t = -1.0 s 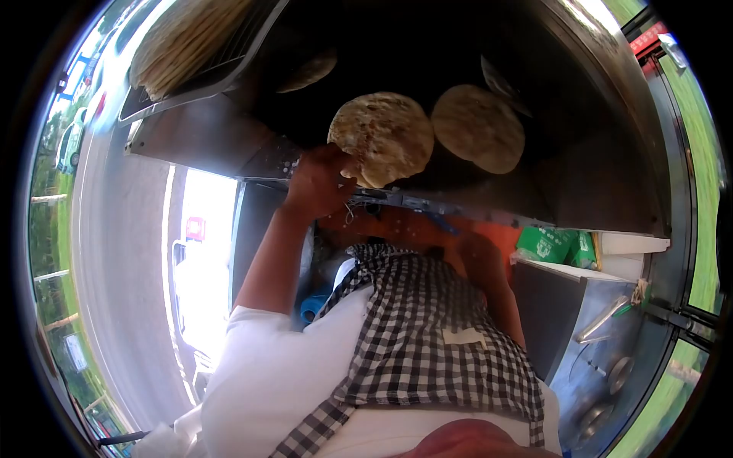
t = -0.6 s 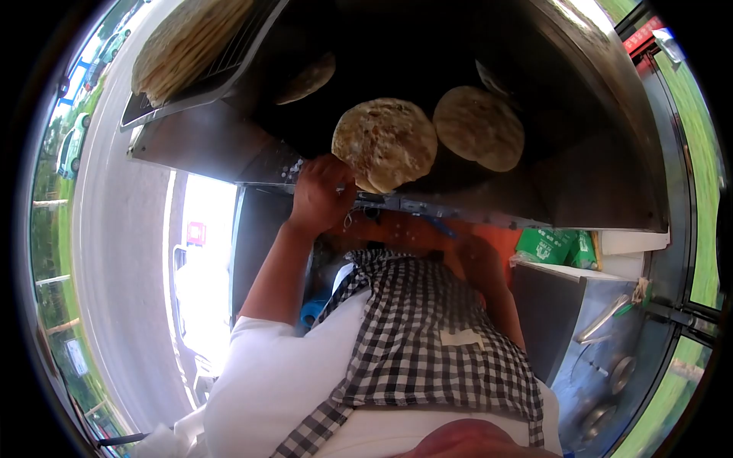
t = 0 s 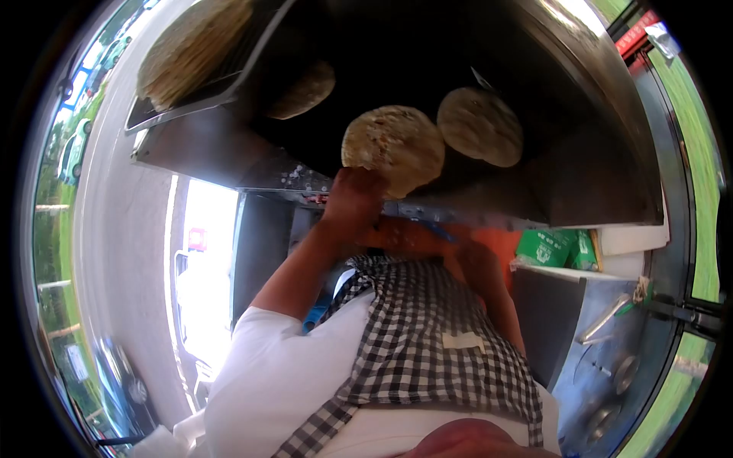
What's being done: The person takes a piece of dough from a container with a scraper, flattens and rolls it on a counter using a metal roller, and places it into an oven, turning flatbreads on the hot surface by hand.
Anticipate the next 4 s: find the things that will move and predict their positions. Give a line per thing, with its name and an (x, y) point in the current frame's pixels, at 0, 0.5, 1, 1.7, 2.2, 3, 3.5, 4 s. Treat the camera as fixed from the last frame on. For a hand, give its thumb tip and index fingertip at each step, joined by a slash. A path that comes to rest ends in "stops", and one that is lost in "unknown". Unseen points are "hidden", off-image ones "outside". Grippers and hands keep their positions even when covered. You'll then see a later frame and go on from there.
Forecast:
golden-brown round flatbread: (393, 150) (415, 161) (180, 18) (188, 14) stops
pale round flatbread with brown spots: (304, 92) (304, 92) (304, 92) (304, 92) (324, 105) (413, 117) (469, 132) (466, 142)
left hand: (378, 207)/(384, 190) (419, 125)/(421, 115) (113, 72)/(104, 73) (143, 74)/(114, 88) (359, 134)/(353, 115) (410, 132)/(400, 111) (448, 147)/(446, 128) (445, 142)/(443, 127)
right hand: (460, 253)/(461, 247) (469, 250)/(465, 238) (462, 246)/(456, 231) (462, 247)/(457, 232) (463, 251)/(461, 239) (472, 267)/(473, 261) stops

